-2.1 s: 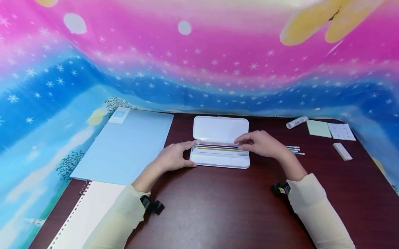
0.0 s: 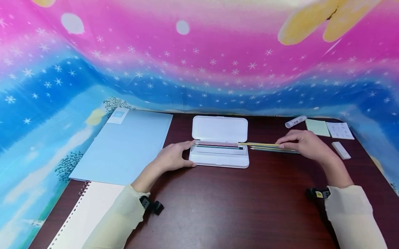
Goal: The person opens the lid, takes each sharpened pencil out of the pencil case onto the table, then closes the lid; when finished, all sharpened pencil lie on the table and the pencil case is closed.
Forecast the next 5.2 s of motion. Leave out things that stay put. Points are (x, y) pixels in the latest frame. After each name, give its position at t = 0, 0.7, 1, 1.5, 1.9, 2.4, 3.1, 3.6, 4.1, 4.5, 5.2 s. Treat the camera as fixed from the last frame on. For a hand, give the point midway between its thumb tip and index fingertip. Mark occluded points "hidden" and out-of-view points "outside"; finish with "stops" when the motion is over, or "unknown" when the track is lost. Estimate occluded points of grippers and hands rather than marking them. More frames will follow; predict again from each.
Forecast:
yellow pencil: (264, 145) (275, 149) stops
dark patterned pencil: (220, 147) (220, 147) (220, 147) (220, 147) (220, 147) (220, 147) (220, 147) (220, 147) (222, 151) (224, 148) (234, 146)
right hand: (274, 145) (286, 149) (285, 151) (284, 153) (284, 153) (279, 146) (234, 150) (229, 155) (231, 152) (238, 147) (251, 145)

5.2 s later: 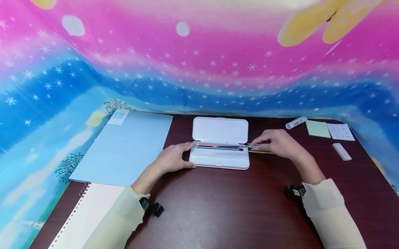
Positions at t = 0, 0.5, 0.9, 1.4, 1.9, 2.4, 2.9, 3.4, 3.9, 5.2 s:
dark patterned pencil: (234, 147) (251, 148) (264, 150) (275, 153) stops
right hand: (251, 146) (264, 148) (276, 151) (285, 153) (287, 156) (288, 156) (285, 151) (265, 142) (236, 150) (229, 156)

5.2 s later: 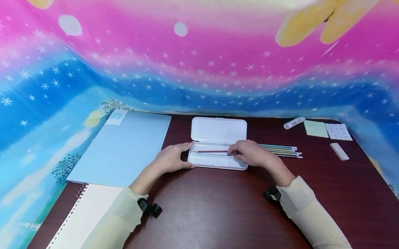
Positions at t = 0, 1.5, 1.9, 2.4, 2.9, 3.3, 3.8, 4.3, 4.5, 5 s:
teal pencil: (220, 145) (238, 144) (259, 145) (277, 146) (278, 153) (276, 156) (274, 156) stops
right hand: (228, 156) (249, 144) (266, 145) (286, 149) (291, 155) (287, 156) (284, 157) (281, 156) (281, 157) (277, 151)

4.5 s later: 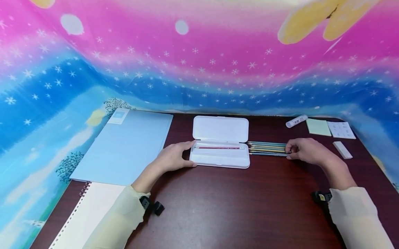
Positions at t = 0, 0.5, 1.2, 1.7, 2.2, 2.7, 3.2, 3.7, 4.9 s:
red pencil: (221, 148) (221, 148) (221, 148) (221, 148) (221, 152) (231, 145) (248, 145) (265, 152) (277, 155)
right hand: (283, 156) (279, 149) (242, 141) (229, 149) (228, 153) (242, 147) (260, 147) (278, 153) (286, 153)

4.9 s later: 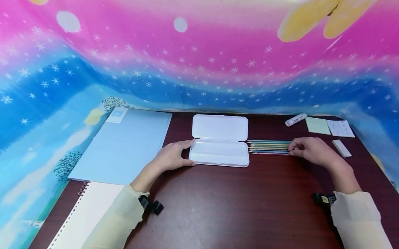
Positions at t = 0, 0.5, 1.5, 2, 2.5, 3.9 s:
right hand: (286, 151) (260, 131) (240, 141) (236, 142) (234, 147) unknown

